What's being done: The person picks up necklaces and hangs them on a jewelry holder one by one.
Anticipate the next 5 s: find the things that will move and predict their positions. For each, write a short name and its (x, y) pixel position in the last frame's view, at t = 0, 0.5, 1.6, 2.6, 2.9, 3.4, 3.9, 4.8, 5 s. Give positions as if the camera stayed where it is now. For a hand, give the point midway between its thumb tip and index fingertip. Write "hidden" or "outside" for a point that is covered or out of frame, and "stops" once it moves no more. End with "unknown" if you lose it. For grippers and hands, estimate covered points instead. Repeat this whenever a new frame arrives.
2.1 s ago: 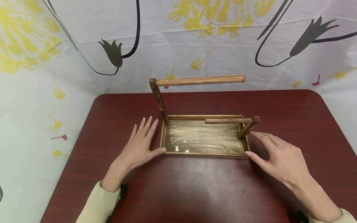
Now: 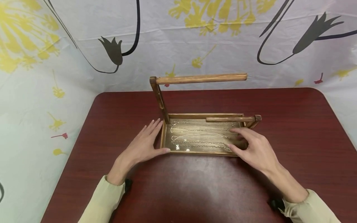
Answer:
right hand: (232, 138) (229, 137) (226, 134) (225, 134) (226, 135) (227, 136) (227, 136) (224, 135) (223, 135)

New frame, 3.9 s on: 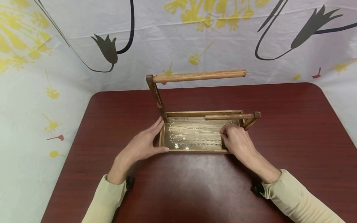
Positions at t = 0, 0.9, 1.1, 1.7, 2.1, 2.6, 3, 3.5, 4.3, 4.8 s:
smooth silver chain necklace: (198, 133) (197, 132) (197, 132) (197, 134) (196, 135) (197, 136) (197, 136) (198, 137) (199, 139) (205, 139)
right hand: (226, 134) (223, 133) (223, 132) (222, 132) (221, 131) (219, 131) (220, 131) (220, 131) (217, 134) (220, 130)

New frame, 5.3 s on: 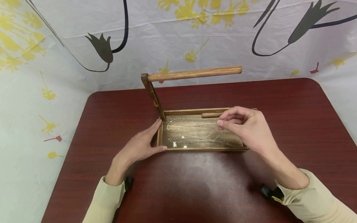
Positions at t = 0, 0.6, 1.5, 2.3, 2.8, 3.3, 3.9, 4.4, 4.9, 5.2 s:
smooth silver chain necklace: (212, 136) (220, 132) (232, 124) (248, 115) (265, 103) (277, 99) (290, 96) (284, 91) (274, 87) (267, 85)
right hand: (222, 121) (228, 116) (245, 104) (269, 88) (296, 71) unknown

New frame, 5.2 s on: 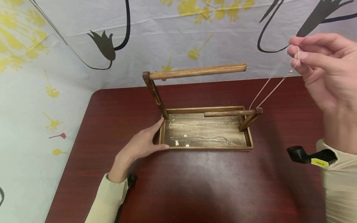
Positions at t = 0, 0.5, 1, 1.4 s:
smooth silver chain necklace: (273, 83) (263, 80) (257, 80) (245, 78)
right hand: (305, 48) (289, 48) (276, 48) (266, 47)

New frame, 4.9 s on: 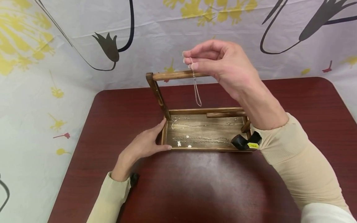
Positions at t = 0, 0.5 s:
smooth silver chain necklace: (195, 83) (186, 86)
right hand: (193, 59) (184, 57)

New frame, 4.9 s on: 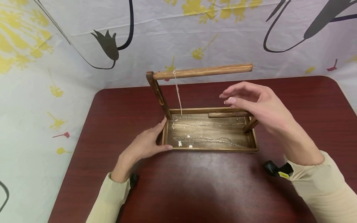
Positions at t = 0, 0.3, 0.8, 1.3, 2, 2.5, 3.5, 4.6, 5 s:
right hand: (230, 97) (234, 99) (238, 105) (238, 117) (237, 125) (233, 129) (226, 125) (224, 122) (224, 122)

